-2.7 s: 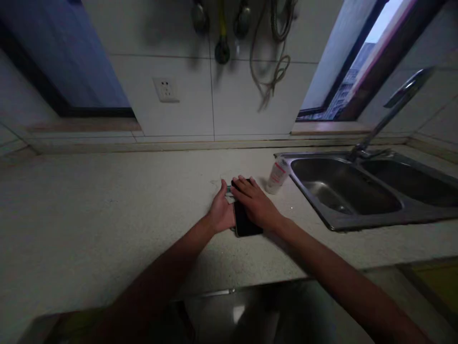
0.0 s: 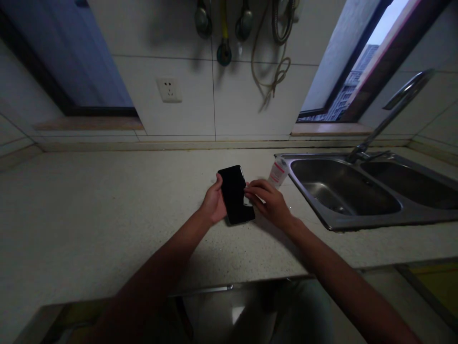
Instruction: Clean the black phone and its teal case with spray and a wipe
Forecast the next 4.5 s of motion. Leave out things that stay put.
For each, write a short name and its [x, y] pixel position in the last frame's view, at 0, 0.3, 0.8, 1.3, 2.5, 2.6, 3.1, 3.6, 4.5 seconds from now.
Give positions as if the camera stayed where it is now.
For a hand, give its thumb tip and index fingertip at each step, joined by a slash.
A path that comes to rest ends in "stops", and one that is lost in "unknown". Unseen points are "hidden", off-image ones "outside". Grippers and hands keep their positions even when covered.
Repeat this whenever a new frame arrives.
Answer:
black-screened phone with white back: [235, 195] [244, 204] [250, 217] [231, 187] [237, 207] [234, 210] [241, 215] [241, 216] [239, 211]
small white wipe: [248, 200] [256, 188] [245, 195] [229, 199] [232, 193] [231, 194] [247, 185] [231, 201] [246, 190]
left hand: [219, 174]/[241, 177] [230, 180]/[253, 186] [229, 181]/[258, 189] [207, 172]/[235, 172] [237, 184]/[249, 191] [237, 185]/[251, 191] [238, 183]/[253, 191] [233, 183]/[243, 199] [227, 180]/[249, 187]
right hand: [249, 195]/[242, 192] [258, 182]/[254, 177] [246, 193]/[237, 189] [235, 219]/[224, 220] [245, 210]/[232, 203] [245, 208]/[232, 202] [257, 188]/[248, 185] [240, 210]/[230, 207] [255, 190]/[247, 188]

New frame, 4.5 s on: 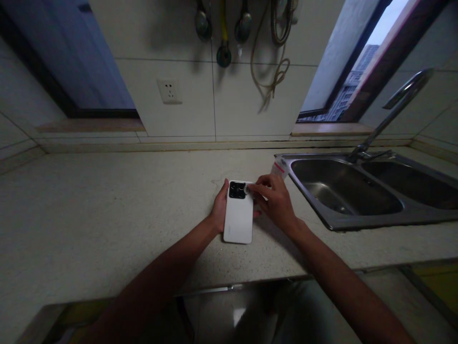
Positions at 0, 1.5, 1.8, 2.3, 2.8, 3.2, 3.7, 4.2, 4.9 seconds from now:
black-screened phone with white back: [239, 211] [227, 200] [227, 199] [230, 199] [237, 207] [243, 216] [242, 220] [234, 203] [233, 203]
small white wipe: [246, 190] [238, 221] [235, 223] [230, 215] [239, 193] [244, 187] [232, 200] [229, 224] [240, 199]
left hand: [228, 180]/[249, 187] [209, 177]/[235, 176] [208, 178]/[231, 175] [212, 179]/[236, 177] [222, 179]/[246, 181] [231, 183]/[253, 192] [226, 183]/[246, 192] [217, 178]/[242, 180] [215, 178]/[240, 178]
right hand: [255, 190]/[247, 188] [241, 227]/[240, 220] [239, 226]/[236, 224] [233, 232]/[229, 231] [245, 200]/[238, 194] [250, 191]/[242, 186] [240, 208]/[228, 205] [239, 239]/[230, 241] [247, 206]/[240, 204]

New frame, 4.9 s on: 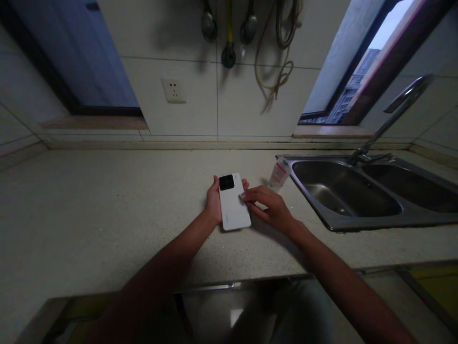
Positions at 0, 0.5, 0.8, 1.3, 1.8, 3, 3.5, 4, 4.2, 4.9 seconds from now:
black-screened phone with white back: [234, 202] [237, 206] [231, 199] [225, 196] [226, 194] [228, 190] [231, 193] [232, 195] [230, 193] [241, 201]
small white wipe: [242, 198] [247, 185] [241, 201] [233, 216] [239, 213] [242, 187] [231, 222] [232, 227] [238, 221] [242, 212]
left hand: [217, 177]/[242, 177] [224, 178]/[248, 180] [213, 175]/[236, 174] [206, 172]/[229, 171] [206, 172]/[223, 174] [210, 170]/[233, 172] [215, 171]/[240, 177] [217, 171]/[242, 178] [215, 172]/[241, 178] [229, 177]/[253, 187]
right hand: [249, 204]/[242, 202] [254, 192]/[248, 188] [248, 205]/[241, 204] [241, 220]/[234, 220] [237, 222]/[231, 210] [251, 195]/[245, 185] [240, 223]/[228, 217] [239, 230]/[231, 231] [242, 219]/[235, 213] [239, 216]/[226, 213]

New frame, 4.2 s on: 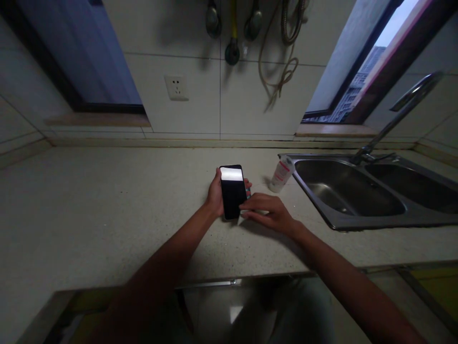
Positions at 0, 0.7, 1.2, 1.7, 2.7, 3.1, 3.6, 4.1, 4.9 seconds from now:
black-screened phone with white back: [233, 191] [244, 199] [239, 196] [232, 196] [238, 198] [240, 199] stops
teal phone case: [245, 188] [245, 188] [245, 188] [245, 188] [245, 188] [245, 188] [240, 203] [235, 203] [239, 201]
small white wipe: [242, 218] [245, 209] [248, 204] [257, 201] [273, 194] stops
left hand: [218, 169]/[244, 176] [233, 174]/[256, 185] [226, 172]/[249, 179] [231, 176]/[238, 181] unknown
right hand: [246, 216]/[238, 210] [243, 213]/[229, 210] [253, 201]/[245, 197] [263, 190]/[266, 192] [253, 202]/[250, 199] [251, 203]/[244, 200] [249, 205]/[243, 204] [246, 208]/[244, 207] [246, 207]/[244, 207]

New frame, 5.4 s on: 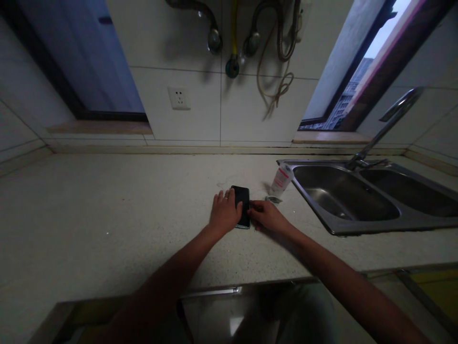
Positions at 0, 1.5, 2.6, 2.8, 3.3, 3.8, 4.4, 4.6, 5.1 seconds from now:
black-screened phone with white back: [240, 206] [240, 197] [234, 203] [230, 207] [224, 208] [217, 208] stops
teal phone case: [240, 208] [239, 199] [233, 206] [229, 210] [224, 210] [217, 210] stops
left hand: [240, 203]/[233, 190] [230, 179]/[230, 183] [228, 182]/[224, 185] [239, 190]/[218, 181] [236, 201]/[219, 180] [226, 200]/[211, 182] [195, 182]/[195, 188] [196, 185]/[194, 191] [228, 199]/[208, 196]
right hand: [247, 213]/[246, 214] [242, 218]/[241, 201] [241, 220]/[238, 211] [242, 233]/[238, 221] [238, 230]/[234, 219] [239, 223]/[236, 217] [248, 201]/[257, 216] [246, 202]/[258, 217] [244, 208]/[254, 220]

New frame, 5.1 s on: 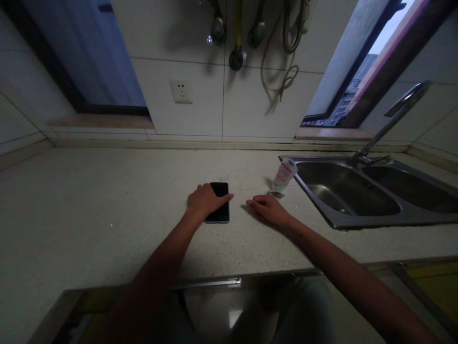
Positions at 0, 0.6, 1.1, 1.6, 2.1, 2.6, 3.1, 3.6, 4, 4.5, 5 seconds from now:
black-screened phone with white back: [218, 203] [216, 193] [221, 189] [223, 188] [232, 192] [237, 194] [237, 192] [240, 194] [237, 194] [240, 182] [241, 186]
teal phone case: [218, 204] [216, 194] [222, 191] [223, 190] [232, 194] [237, 195] [237, 193] [240, 195] [238, 195] [241, 183] [243, 186]
left hand: [230, 193]/[210, 190] [227, 191]/[212, 179] [232, 189]/[215, 173] [234, 186]/[213, 173] [241, 185]/[219, 176] [238, 186]/[231, 182] [236, 181]/[230, 179] [237, 179]/[235, 181] [234, 180]/[230, 183] [257, 203]/[231, 175] [254, 204]/[240, 185]
right hand: [246, 201]/[257, 214] [245, 204]/[256, 216] [245, 207]/[255, 216] [245, 208]/[256, 216] [244, 212]/[240, 210] [246, 210]/[239, 199] [247, 213]/[246, 201] [249, 219]/[243, 203] [249, 222]/[246, 207] [251, 208]/[249, 197] [251, 211]/[242, 193]

